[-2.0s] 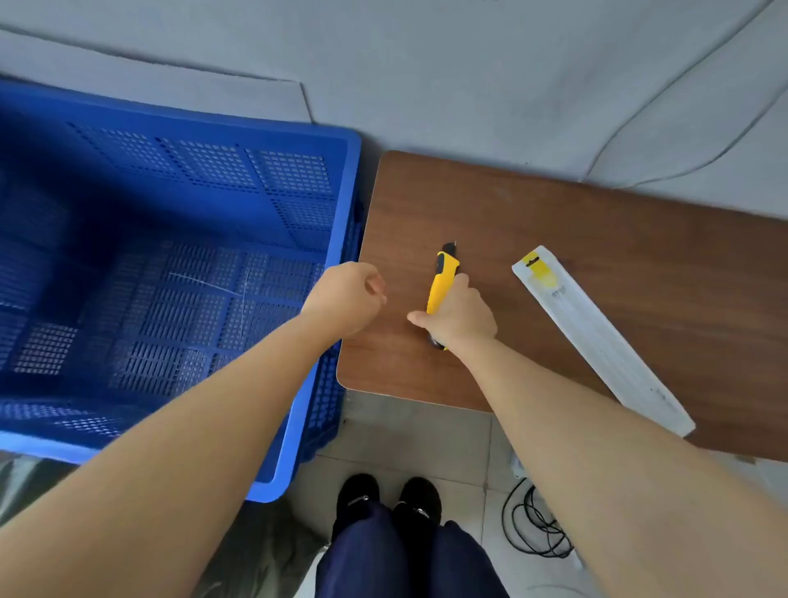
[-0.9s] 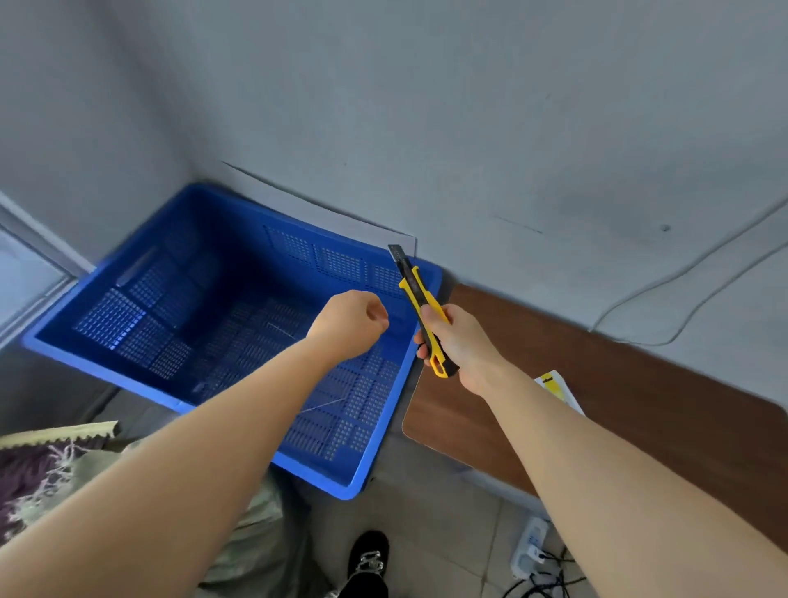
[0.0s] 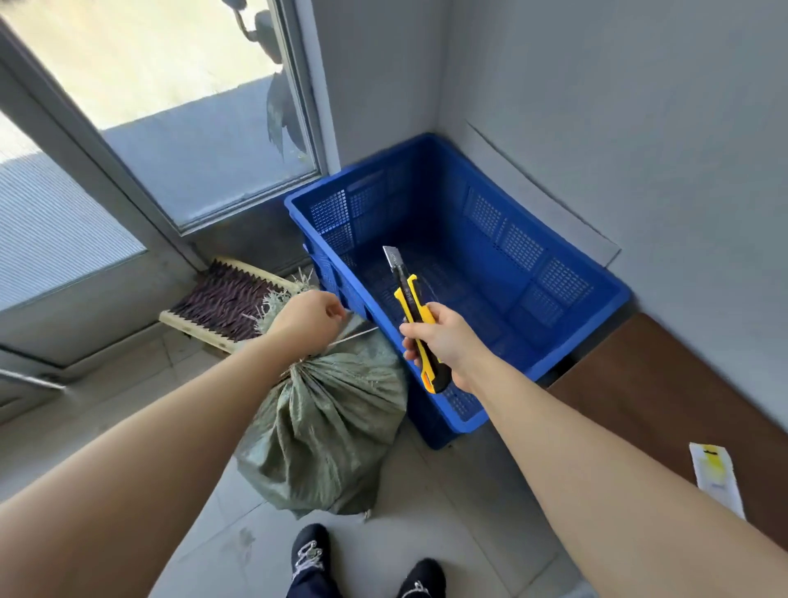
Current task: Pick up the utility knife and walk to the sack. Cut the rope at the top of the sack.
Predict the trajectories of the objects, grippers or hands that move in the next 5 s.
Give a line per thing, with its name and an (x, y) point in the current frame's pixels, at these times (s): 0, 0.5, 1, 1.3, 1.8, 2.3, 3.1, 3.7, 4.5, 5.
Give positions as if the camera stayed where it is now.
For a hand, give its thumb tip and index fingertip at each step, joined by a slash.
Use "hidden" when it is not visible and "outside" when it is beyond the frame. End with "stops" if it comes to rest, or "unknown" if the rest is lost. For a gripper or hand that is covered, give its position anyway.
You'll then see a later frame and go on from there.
yellow and black utility knife: (419, 324) (334, 357) (321, 368) (319, 368) (272, 376) (221, 376) (235, 388) (261, 400) (277, 445) (286, 448)
green woven sack: (326, 413) (323, 418) (339, 424) (340, 426) (320, 430) (291, 446) (312, 453) (329, 452) (336, 448) (336, 448)
left hand: (333, 315)/(343, 321) (248, 354)/(290, 332) (274, 368)/(304, 347) (272, 356)/(282, 355) (237, 361)/(229, 374) (180, 388)/(176, 400) (198, 408)/(206, 401) (229, 411)/(228, 409) (268, 405)/(269, 393) (274, 407)/(276, 400)
right hand: (403, 328)/(408, 327) (307, 366)/(311, 359) (299, 374)/(301, 362) (302, 375)/(299, 363) (250, 388)/(258, 382) (210, 393)/(211, 384) (215, 393)/(224, 398) (248, 390)/(253, 405) (266, 432)/(281, 452) (273, 434)/(298, 441)

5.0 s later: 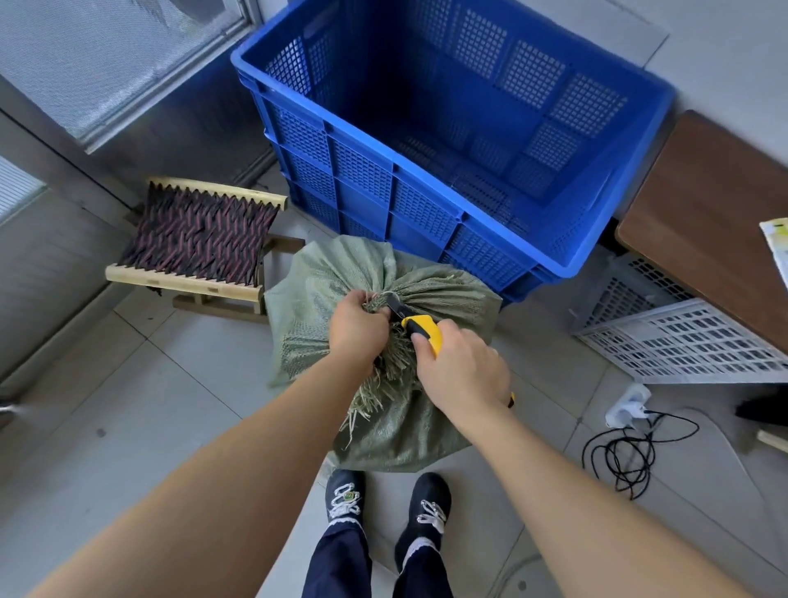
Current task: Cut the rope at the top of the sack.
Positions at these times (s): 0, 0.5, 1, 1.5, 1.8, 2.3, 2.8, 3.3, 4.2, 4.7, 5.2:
yellow and black utility knife: (436, 340) (441, 344) (441, 333) (429, 323) (430, 330) (430, 341) (443, 346) (450, 335) (470, 282) (440, 320) (448, 311)
green woven sack: (384, 355) (387, 356) (385, 355) (380, 355) (376, 356) (380, 357) (384, 356) (388, 354) (402, 361) (398, 365) (393, 371)
left hand: (384, 305)/(376, 299) (386, 304)/(377, 297) (390, 302)/(380, 296) (373, 312)/(373, 313) (371, 315)/(364, 313) (377, 311)/(373, 299) (385, 306)/(392, 276) (396, 305)/(399, 309) (418, 332)/(416, 322) (390, 334)/(400, 312) (383, 338)/(380, 323)
right hand: (419, 329)/(439, 331) (421, 334)/(443, 340) (417, 321)/(439, 322) (405, 314)/(423, 329) (405, 319)/(427, 334) (410, 329)/(431, 334) (423, 334)/(442, 320) (430, 325)/(453, 318) (445, 267)/(463, 298) (419, 326)/(425, 328) (422, 306)/(425, 306)

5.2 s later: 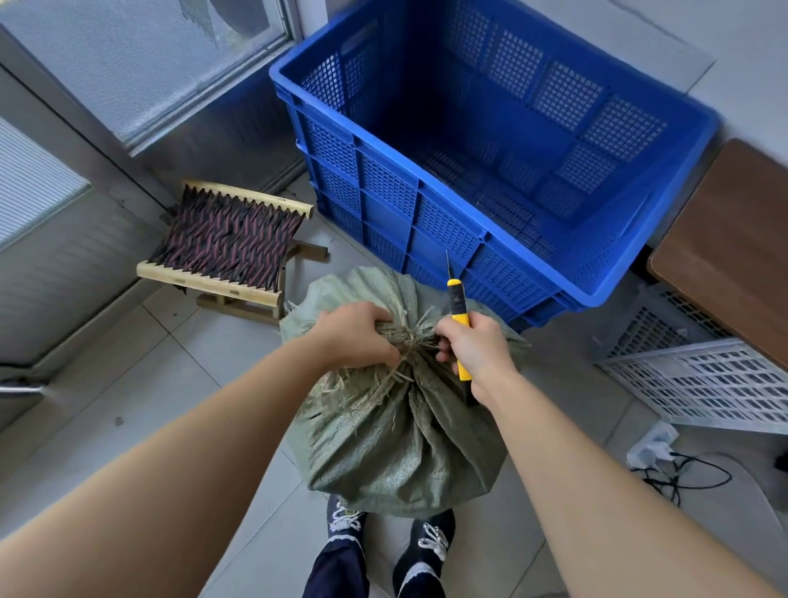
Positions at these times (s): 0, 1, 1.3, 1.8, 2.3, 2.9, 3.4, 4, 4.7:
yellow and black utility knife: (462, 335) (440, 352) (441, 349) (437, 337) (433, 323) (424, 336) (433, 346) (434, 342) (445, 339)
left hand: (393, 358)/(391, 342) (410, 359)/(411, 326) (392, 357)/(400, 326) (368, 349)/(388, 327) (353, 353)/(364, 351) (373, 340)/(389, 325) (378, 328)/(395, 335) (405, 362)/(392, 358) (399, 381)/(400, 361)
right hand: (435, 328)/(438, 328) (407, 349)/(414, 348) (408, 348)/(416, 347) (405, 345)/(409, 331) (411, 328)/(414, 314) (399, 348)/(406, 343) (398, 348)/(407, 342) (394, 335)/(406, 335) (409, 327)/(418, 327)

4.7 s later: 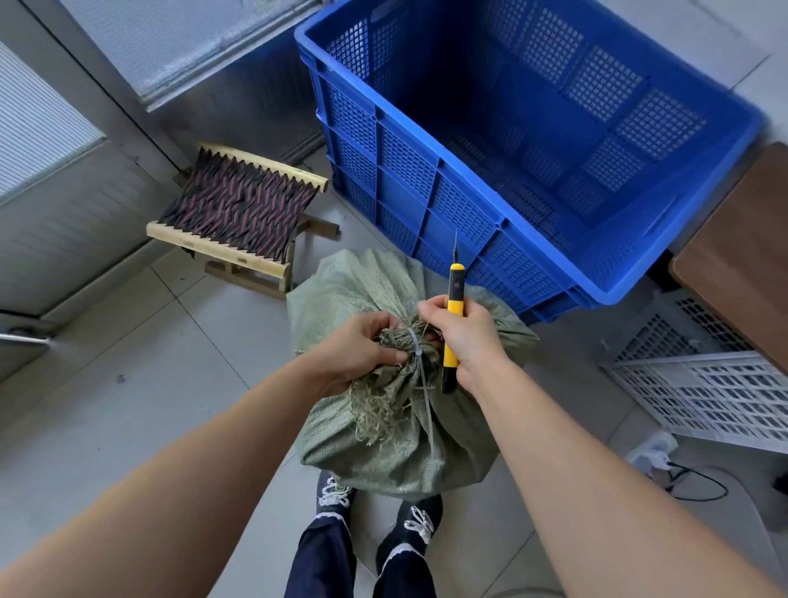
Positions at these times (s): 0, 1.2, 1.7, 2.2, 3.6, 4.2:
yellow and black utility knife: (453, 321) (482, 369) (488, 361) (483, 351) (490, 372) (481, 359)
left hand: (402, 360)/(405, 339) (428, 331)/(427, 327) (434, 323)/(423, 322) (421, 319)/(413, 326) (417, 324)/(411, 320) (407, 325)/(409, 326)
right hand: (418, 306)/(427, 306) (453, 344)/(477, 383) (455, 333)/(484, 360) (451, 326)/(483, 340) (462, 345)/(490, 364) (450, 335)/(478, 351)

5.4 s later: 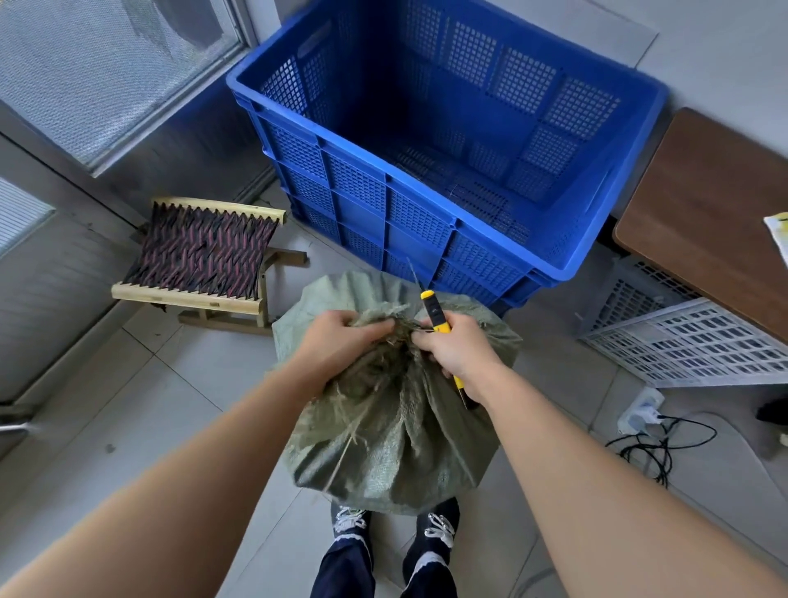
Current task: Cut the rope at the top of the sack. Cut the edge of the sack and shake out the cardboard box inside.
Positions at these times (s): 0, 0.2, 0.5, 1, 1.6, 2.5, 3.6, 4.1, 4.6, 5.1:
yellow and black utility knife: (447, 343) (454, 340) (464, 331) (421, 296) (415, 245) (445, 226) (480, 249) (452, 198) (449, 151) (417, 96)
green woven sack: (394, 395) (390, 395) (387, 399) (371, 404) (369, 382) (408, 355) (401, 356) (367, 270) (356, 242) (369, 212)
left hand: (395, 320)/(380, 338) (328, 292)/(318, 335) (408, 332)/(370, 296) (355, 282)/(361, 252) (335, 235)/(332, 185) (308, 225)/(323, 229) (283, 221)/(299, 212) (280, 57)/(306, 67) (329, 93)/(332, 115) (352, 78)/(349, 97)
right hand: (412, 334)/(413, 325) (420, 328)/(422, 322) (438, 328)/(438, 315) (366, 282)/(384, 276) (364, 246)/(385, 231) (400, 224)/(403, 227) (464, 243)/(467, 246) (405, 186)/(402, 179) (410, 151)/(421, 148) (369, 101)/(374, 93)

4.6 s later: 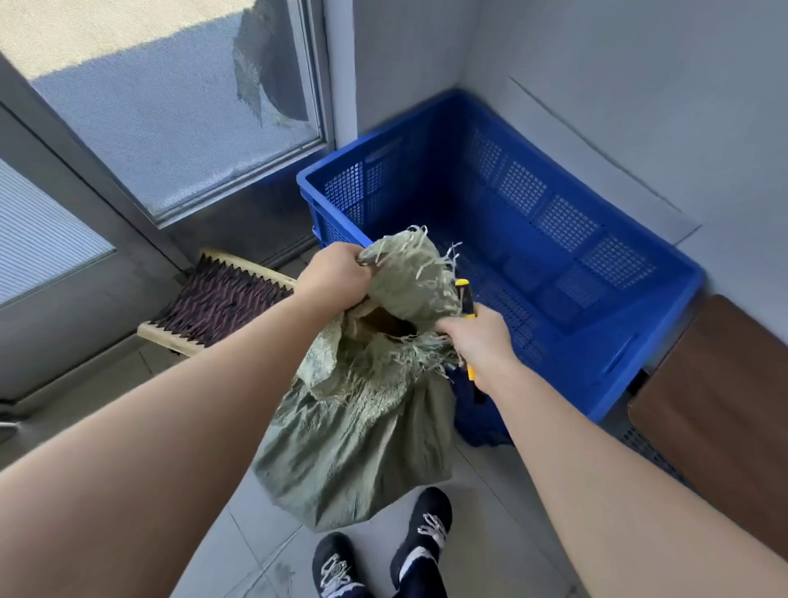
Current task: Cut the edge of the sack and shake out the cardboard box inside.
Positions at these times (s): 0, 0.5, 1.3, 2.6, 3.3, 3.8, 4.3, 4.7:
yellow and black utility knife: (470, 334) (453, 275) (508, 262) (469, 307) (401, 330) (359, 346) (383, 310) (387, 297)
green woven sack: (363, 401) (382, 374) (387, 344) (380, 349) (364, 366) (341, 362) stops
left hand: (374, 260)/(371, 282) (398, 247)/(392, 262) (359, 212)/(375, 208) (384, 262)/(386, 239) (330, 361)/(330, 350) (303, 312)/(313, 294) (274, 360)/(282, 341) (321, 421)/(296, 399)
right hand: (435, 324)/(445, 323) (409, 270)/(415, 263) (485, 231)/(492, 245) (460, 306)/(464, 306) (386, 347)/(389, 338) (312, 339)/(323, 324) (351, 300)/(359, 297) (355, 284)/(363, 281)

